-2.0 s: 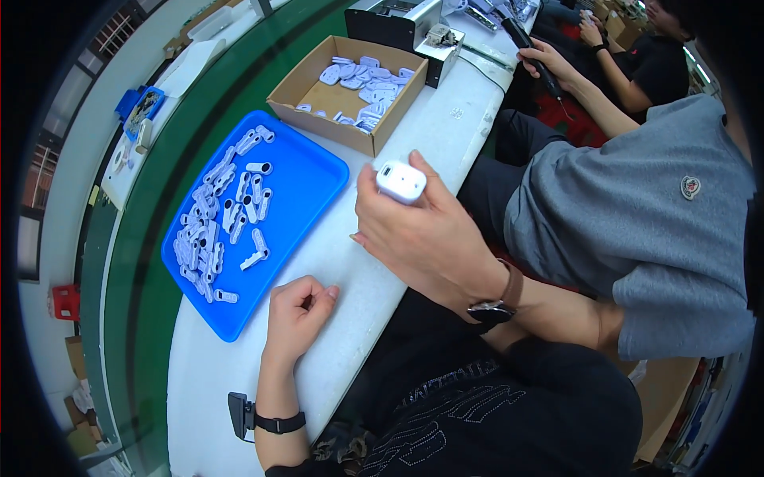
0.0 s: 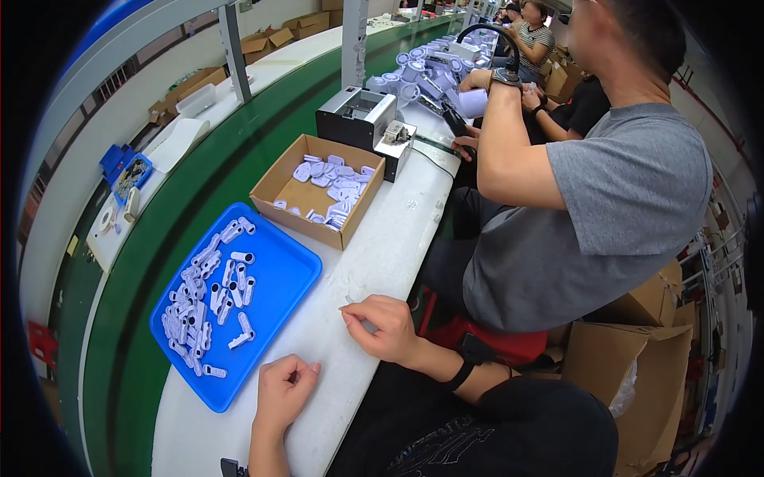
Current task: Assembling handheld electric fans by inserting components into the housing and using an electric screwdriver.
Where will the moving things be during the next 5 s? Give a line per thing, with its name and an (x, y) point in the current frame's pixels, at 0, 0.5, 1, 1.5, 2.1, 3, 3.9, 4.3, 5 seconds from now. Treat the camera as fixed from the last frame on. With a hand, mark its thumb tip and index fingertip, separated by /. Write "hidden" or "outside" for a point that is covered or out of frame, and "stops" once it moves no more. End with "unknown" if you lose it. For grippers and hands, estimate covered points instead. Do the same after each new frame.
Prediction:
lavender handheld fan body: (470, 100) (470, 100) (470, 100) (388, 293) (387, 274) (385, 273) (295, 340) (228, 422) (252, 458)
left hand: (313, 367)/(303, 383) (314, 366)/(303, 383) (317, 366)/(305, 380) (316, 365)/(305, 381) (315, 365)/(304, 380) (314, 365)/(304, 381) (287, 347)/(265, 311) (250, 425)/(217, 400) (275, 452)/(243, 441)
right hand: (349, 314)/(346, 310) (354, 316)/(350, 306) (415, 316)/(436, 263) (391, 294)/(398, 263) (391, 292)/(397, 263) (388, 295)/(393, 269) (321, 388)/(321, 383) (248, 329)/(235, 311) (251, 360)/(248, 343)

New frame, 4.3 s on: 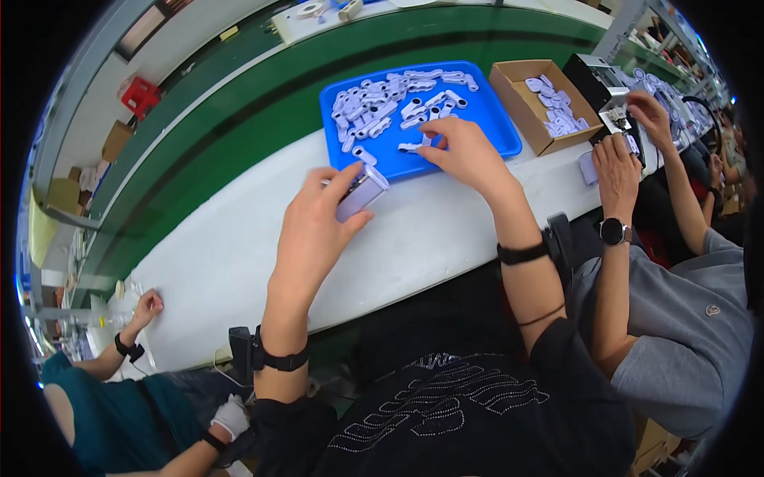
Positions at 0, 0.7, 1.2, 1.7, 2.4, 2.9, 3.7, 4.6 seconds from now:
lavender handheld fan body: (357, 194) (350, 237) (310, 260) (255, 274) (272, 279) (355, 241) (358, 264) (383, 259)
small lavender button panel with black circle: (418, 144) (427, 148) (419, 121) (445, 191) (442, 196) (434, 218) (440, 198) (370, 252)
left hand: (365, 215)/(358, 173) (363, 255)/(352, 221) (351, 263)/(295, 241) (264, 259)/(232, 249) (294, 267)/(236, 261) (354, 256)/(342, 220) (352, 285)/(335, 251) (355, 269)/(355, 251)
right hand: (427, 148)/(426, 128) (419, 166)/(426, 154) (420, 133)/(426, 114) (441, 200)/(439, 183) (452, 200)/(450, 180) (448, 223)/(436, 210) (440, 205)/(442, 188) (386, 256)/(369, 247)

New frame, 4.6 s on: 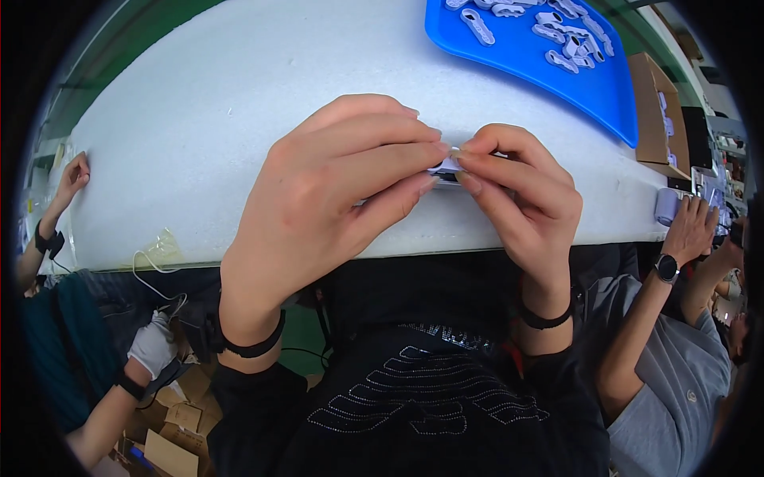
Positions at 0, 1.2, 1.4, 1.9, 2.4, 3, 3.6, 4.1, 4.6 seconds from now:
lavender handheld fan body: (432, 176) (412, 171) (410, 171) (428, 170) (407, 176) (408, 172) (408, 169) (404, 164) (421, 169)
left hand: (412, 181)/(433, 152) (403, 193)/(431, 170) (404, 199)/(431, 173) (410, 190)/(433, 163) (416, 186)/(428, 154) (414, 186)/(423, 150) (388, 181)/(416, 113) (411, 181)/(434, 113) (421, 177)/(441, 145)
right hand: (465, 181)/(456, 156) (464, 196)/(458, 174) (462, 196)/(455, 174) (464, 182)/(457, 164) (461, 184)/(445, 161) (456, 184)/(446, 155) (446, 177)/(436, 135) (455, 172)/(456, 149) (469, 175)/(462, 155)

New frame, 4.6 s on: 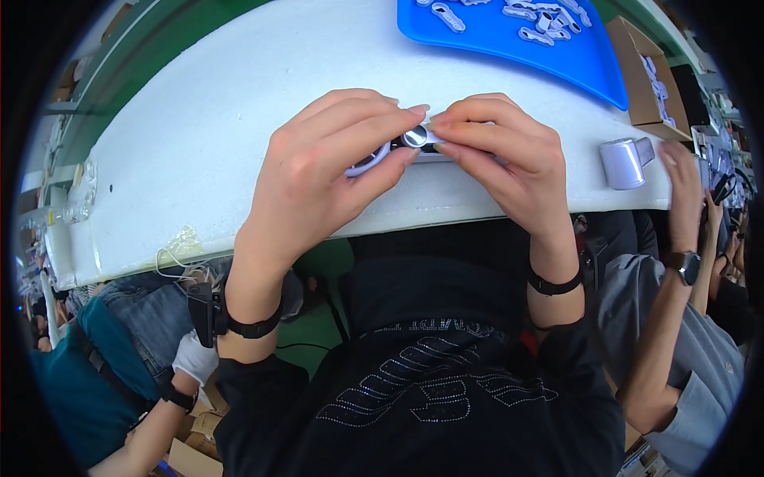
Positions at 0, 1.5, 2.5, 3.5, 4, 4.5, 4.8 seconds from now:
small lavender button panel with black circle: (424, 136) (420, 139) (417, 150) (410, 139) (414, 135) (415, 148) (415, 149)
left hand: (402, 154)/(413, 121) (392, 159)/(405, 137) (392, 168)/(403, 146) (403, 161)/(405, 117) (394, 152)/(401, 127) (390, 164)/(403, 144) (389, 167)/(404, 147)
right hand: (449, 149)/(436, 129) (445, 155)/(432, 135) (447, 171)/(431, 146) (436, 148)/(435, 131) (436, 152)/(429, 132) (438, 160)/(430, 143) (439, 165)/(431, 148)

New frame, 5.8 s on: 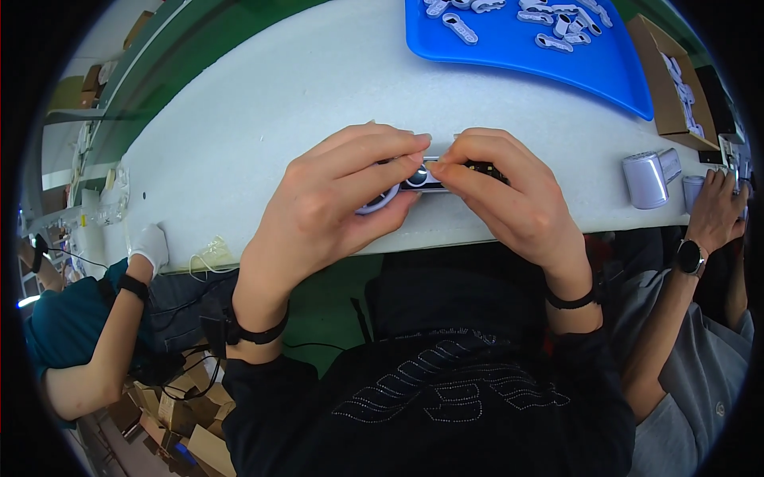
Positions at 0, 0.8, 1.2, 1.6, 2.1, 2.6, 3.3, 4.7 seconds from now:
lavender handheld fan body: (406, 181) (405, 172) (405, 171) (414, 172) (421, 173) (427, 174) (406, 173) (410, 173)
left hand: (400, 191)/(417, 157) (408, 188)/(417, 146) (409, 180)/(421, 140) (409, 173)/(416, 150) (404, 184)/(418, 169) (414, 191)/(424, 170) (416, 183)/(412, 151) (410, 175)/(418, 148)
right hand: (455, 186)/(440, 166) (445, 175)/(432, 156) (450, 173)/(442, 153) (459, 175)/(443, 155) (464, 180)/(447, 167) (465, 182)/(449, 165) (456, 171)/(433, 152) (458, 172)/(445, 153)

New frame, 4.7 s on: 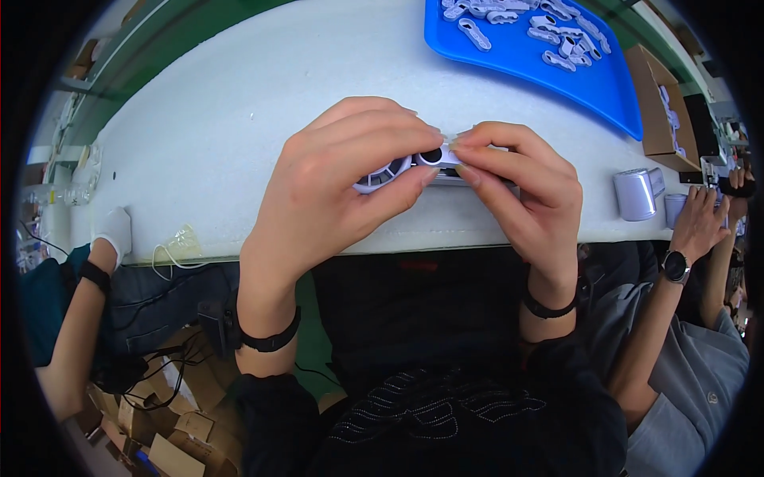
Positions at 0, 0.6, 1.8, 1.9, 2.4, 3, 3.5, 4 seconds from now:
lavender handheld fan body: (418, 167) (430, 170) (434, 172) (434, 171) (434, 172) (429, 171) (426, 170) (316, 246)
small lavender button panel with black circle: (442, 155) (445, 158) (444, 167) (446, 165) (445, 168) (445, 166) (446, 166) (362, 270)
left hand: (417, 169)/(432, 140) (411, 172)/(429, 151) (410, 178)/(426, 153) (412, 178)/(428, 152) (411, 178)/(423, 152) (411, 180)/(426, 154) (406, 195)/(426, 174) (281, 298)/(236, 176)
right hand: (467, 172)/(458, 149) (465, 175)/(457, 152) (466, 184)/(458, 163) (469, 186)/(459, 162) (474, 190)/(462, 167) (464, 190)/(467, 164) (455, 202)/(459, 150) (355, 308)/(370, 234)

